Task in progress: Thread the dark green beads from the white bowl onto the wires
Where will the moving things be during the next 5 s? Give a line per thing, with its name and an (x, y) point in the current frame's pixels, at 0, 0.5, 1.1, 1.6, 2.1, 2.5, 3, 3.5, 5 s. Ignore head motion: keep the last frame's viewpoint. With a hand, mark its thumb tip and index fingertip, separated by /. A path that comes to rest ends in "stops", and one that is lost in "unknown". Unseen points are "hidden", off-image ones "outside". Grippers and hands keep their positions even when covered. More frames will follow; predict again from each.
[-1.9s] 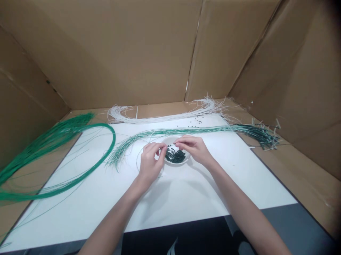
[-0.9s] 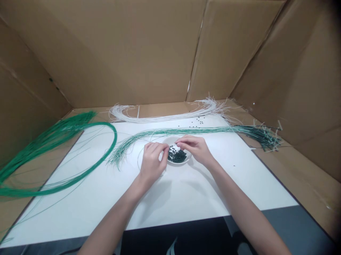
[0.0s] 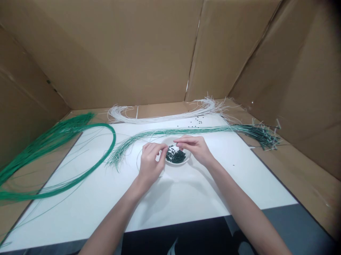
right hand: (178, 145)/(174, 142) (178, 148)/(176, 144) (178, 149)/(177, 144) (178, 149)/(176, 145) (177, 149)/(176, 145) (177, 149)/(176, 145) (177, 149)/(175, 138) (176, 146)/(176, 144) (174, 148)/(171, 151)

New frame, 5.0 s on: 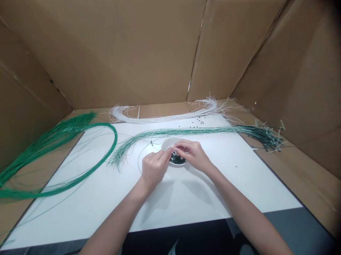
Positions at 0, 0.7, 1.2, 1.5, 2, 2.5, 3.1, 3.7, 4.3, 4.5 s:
left hand: (171, 154)/(172, 149) (167, 151)/(169, 142) (169, 151)/(171, 151) (169, 149)/(170, 151) (171, 151)/(172, 152) (170, 150)/(171, 150) (169, 149)/(170, 150) stops
right hand: (175, 149)/(172, 151) (178, 146)/(176, 148) (178, 147)/(178, 145) (176, 151)/(174, 147) (175, 150)/(173, 150) (176, 149)/(174, 149) (179, 144)/(179, 146) (180, 143)/(178, 140) stops

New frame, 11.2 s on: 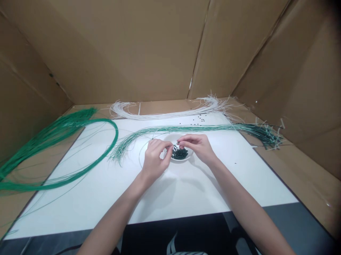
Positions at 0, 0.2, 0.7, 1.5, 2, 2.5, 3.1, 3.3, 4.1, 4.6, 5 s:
left hand: (172, 148)/(173, 149) (172, 148)/(173, 148) (172, 148)/(173, 149) (172, 148)/(173, 148) (175, 142)/(177, 144) (175, 142)/(177, 144) (175, 143)/(176, 144) (175, 143)/(176, 145) (174, 145)/(175, 146) (169, 141)/(170, 143) (169, 140)/(170, 142)
right hand: (180, 144)/(179, 142) (180, 144)/(179, 143) (180, 144)/(179, 142) (179, 144)/(178, 143) (181, 140)/(180, 138) (182, 140)/(181, 137) (182, 140)/(182, 137) (182, 140)/(182, 137) (179, 144)/(176, 141) (180, 140)/(180, 139) (184, 136)/(180, 133)

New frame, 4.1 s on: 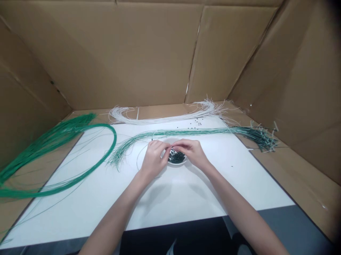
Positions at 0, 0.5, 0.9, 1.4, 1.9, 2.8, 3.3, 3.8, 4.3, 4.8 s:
right hand: (175, 148)/(172, 145) (176, 144)/(177, 143) (179, 141)/(176, 137) (179, 144)/(178, 140) (179, 145)/(179, 140) (179, 146)/(177, 143) (178, 146)/(177, 145) (179, 147)/(178, 146) (177, 147)/(176, 148) (175, 149)/(174, 149)

